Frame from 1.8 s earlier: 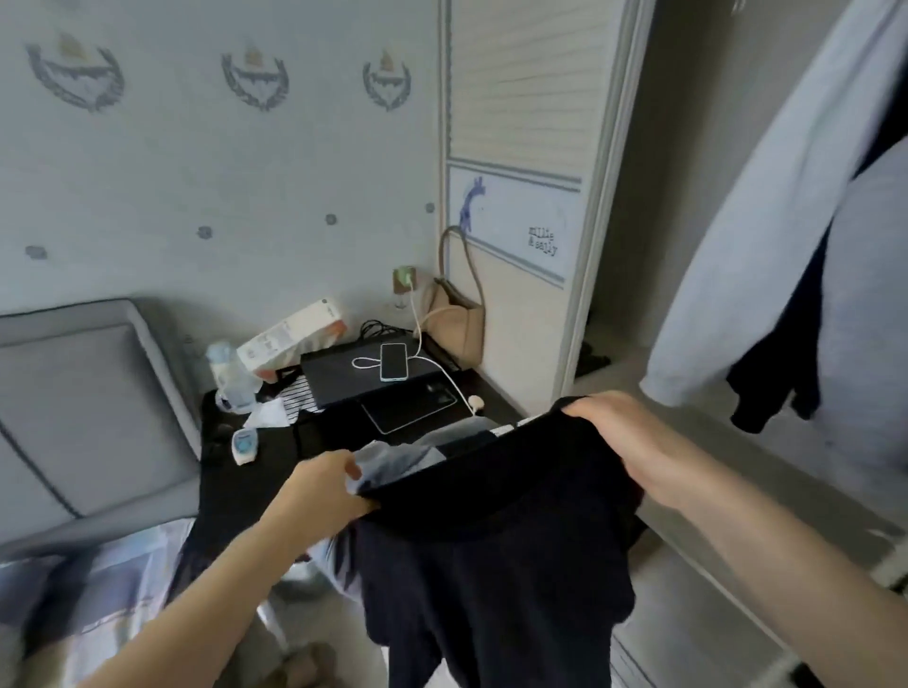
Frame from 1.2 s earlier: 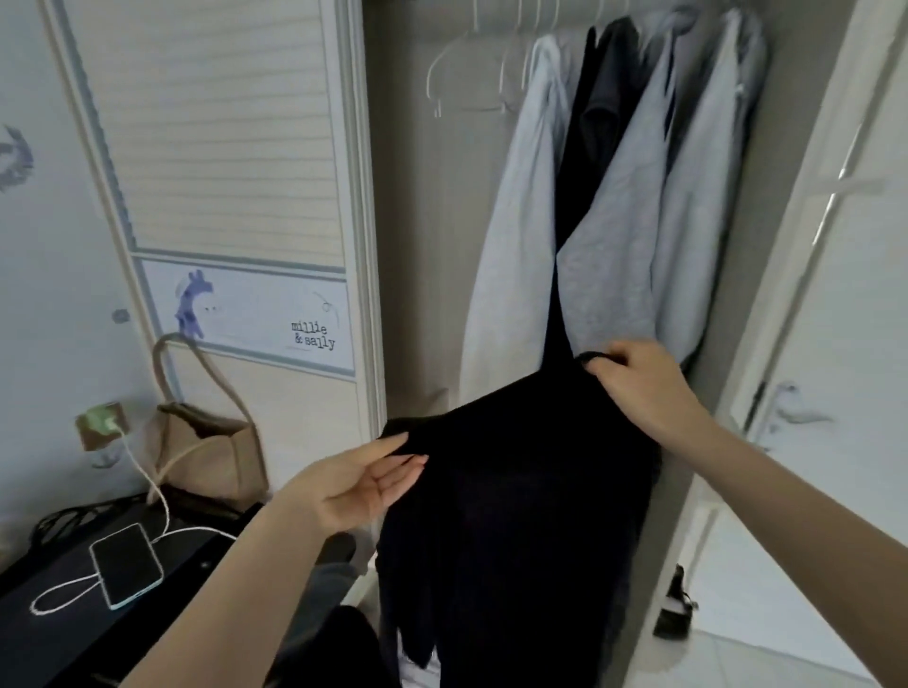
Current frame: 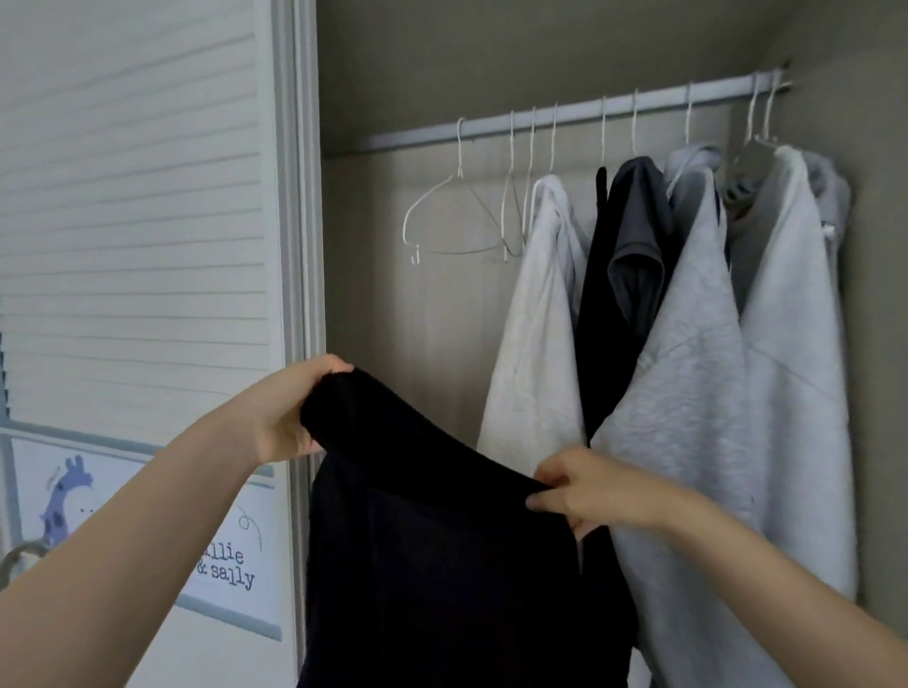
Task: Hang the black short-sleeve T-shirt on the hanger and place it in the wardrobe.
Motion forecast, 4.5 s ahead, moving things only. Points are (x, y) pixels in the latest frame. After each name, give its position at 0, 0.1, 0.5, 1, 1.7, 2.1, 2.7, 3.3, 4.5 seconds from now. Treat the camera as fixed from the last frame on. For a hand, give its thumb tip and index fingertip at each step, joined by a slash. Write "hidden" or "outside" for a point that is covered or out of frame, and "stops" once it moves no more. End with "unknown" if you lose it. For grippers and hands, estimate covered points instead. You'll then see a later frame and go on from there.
black short-sleeve T-shirt: (443, 567) (417, 548) (369, 477) (387, 444) (381, 470) (397, 549) (418, 562) (392, 586) (446, 558)
white wire hanger: (529, 213) (529, 213) (529, 213) (523, 214) (522, 204) (546, 308) (567, 285) (534, 409) (545, 434)
left hand: (361, 376)/(362, 388) (378, 357)/(380, 376) (408, 335)/(376, 359) (414, 295)/(386, 322) (414, 337)/(383, 367) (411, 366)/(383, 400) (426, 387)/(407, 421) (405, 405)/(387, 429) (506, 320)/(468, 351)
right hand: (526, 502)/(539, 511) (502, 496)/(498, 501) (481, 186)/(471, 204) (523, 193)/(539, 170) (515, 190)/(510, 209) (547, 307)/(541, 328) (647, 281)/(643, 315) (736, 384)/(744, 431) (590, 466)/(506, 480)

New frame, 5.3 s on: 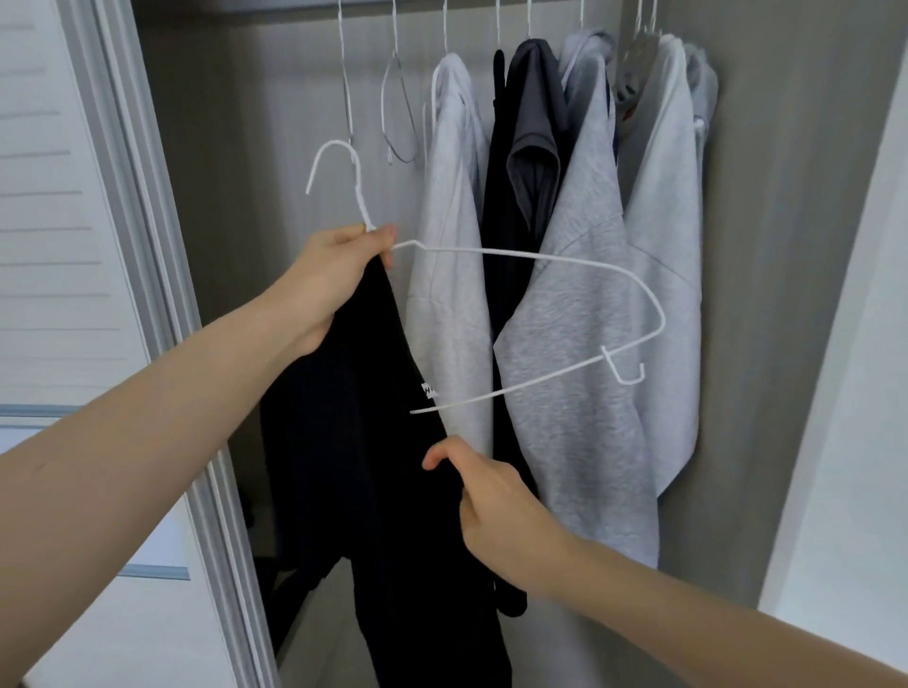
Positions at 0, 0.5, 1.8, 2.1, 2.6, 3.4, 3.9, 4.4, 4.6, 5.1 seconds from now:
black short-sleeve T-shirt: (383, 475) (385, 492) (420, 458) (419, 409) (486, 316) (459, 254) (387, 232) (393, 239) (389, 258) (384, 296)
white wire hanger: (461, 319) (433, 336) (409, 282) (412, 224) (449, 120) (444, 60) (413, 4) (421, 48) stops
white wire hanger: (397, 111) (397, 111) (397, 111) (397, 111) (397, 111) (368, 91) (395, 108) stops
left hand: (400, 227)/(389, 264) (385, 245)/(376, 279) (317, 291)/(298, 328) (298, 244)/(301, 292) (400, 155)/(407, 155) (375, 126)/(374, 152) (382, 105)/(382, 110) (355, 224)/(373, 199) (359, 255)/(380, 213) (361, 338)/(381, 296)
right hand: (468, 494)/(425, 458) (466, 525)/(503, 555) (549, 327)/(538, 359) (528, 233)/(501, 293) (489, 95)/(478, 132) (457, 54)/(453, 68) (393, 19)/(393, 23) (418, 52)/(416, 63) (401, 84)/(403, 87) (412, 200)/(422, 169)

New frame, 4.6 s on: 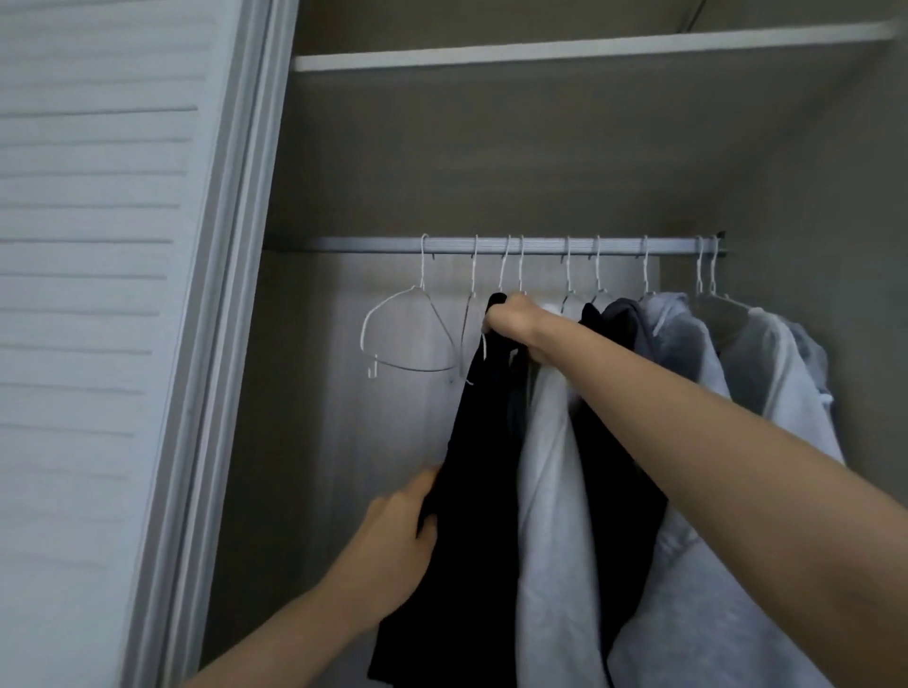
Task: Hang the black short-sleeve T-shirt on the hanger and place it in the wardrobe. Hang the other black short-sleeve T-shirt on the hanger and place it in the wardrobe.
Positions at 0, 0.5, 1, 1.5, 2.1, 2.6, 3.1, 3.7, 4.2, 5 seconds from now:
black short-sleeve T-shirt: (465, 518) (468, 578) outside stops
left hand: (429, 512)/(461, 461) (427, 655)/(458, 583) outside unknown
right hand: (488, 327)/(489, 328) (503, 453)/(511, 415) outside unknown

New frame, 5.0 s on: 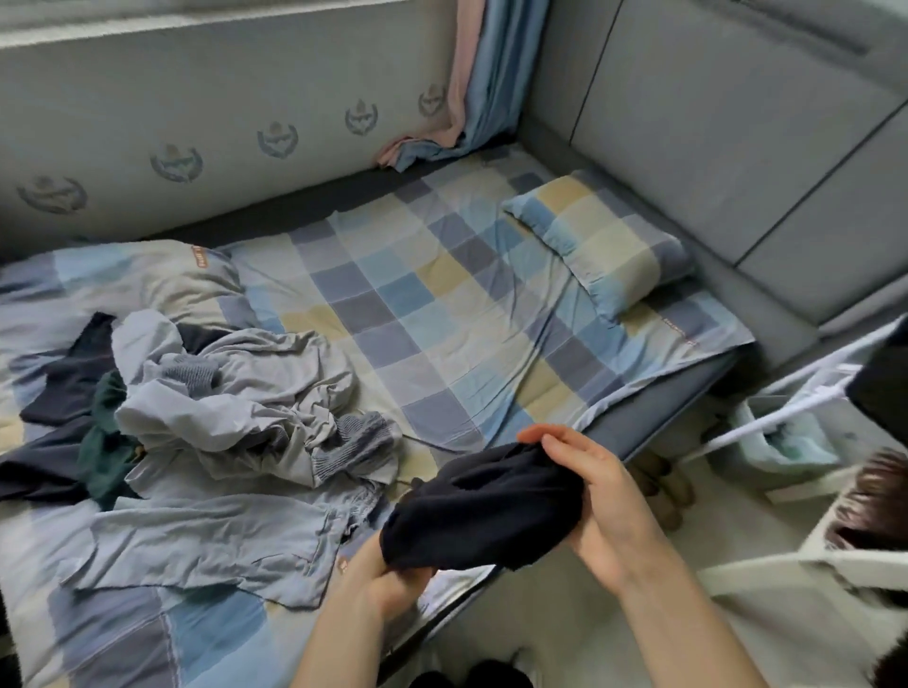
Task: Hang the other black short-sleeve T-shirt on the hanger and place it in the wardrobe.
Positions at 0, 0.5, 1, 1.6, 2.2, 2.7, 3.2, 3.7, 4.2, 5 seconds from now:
black short-sleeve T-shirt: (482, 511) (621, 532) outside outside outside outside outside hidden hidden hidden
left hand: (410, 522)/(421, 514) (653, 490)/(682, 491) outside outside outside outside unknown
right hand: (538, 440)/(523, 440) (781, 611)/(770, 605) outside outside outside outside unknown

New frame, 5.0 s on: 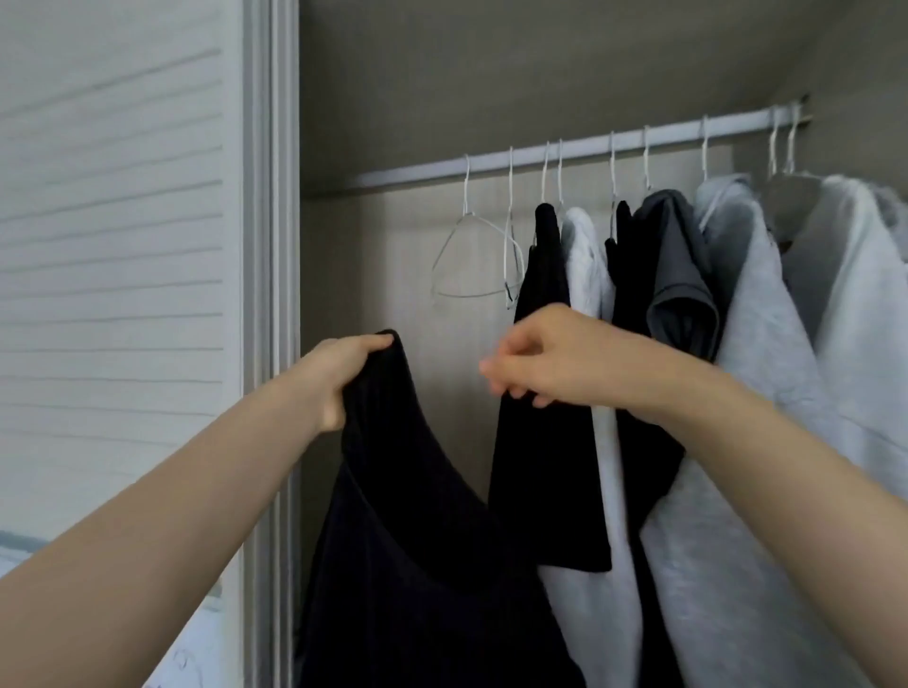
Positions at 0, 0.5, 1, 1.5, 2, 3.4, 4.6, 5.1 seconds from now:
black short-sleeve T-shirt: (418, 567) (373, 489) (387, 495) (367, 490) (399, 484) outside outside outside
white wire hanger: (511, 262) (504, 255) (504, 253) (515, 227) (542, 233) (739, 596) (572, 524) (630, 586)
left hand: (402, 340)/(402, 364) (404, 315)/(399, 337) (405, 334)/(400, 352) (395, 343)/(393, 364) (425, 338)/(422, 359) (501, 438)/(481, 467) (476, 408)/(442, 459) (523, 482)/(501, 535)
right hand: (476, 368)/(496, 396) (504, 244)/(511, 248) (505, 235)/(519, 238) (545, 187)/(537, 194) (581, 203)/(559, 213) (900, 560)/(825, 569) outside (801, 588)/(848, 660)

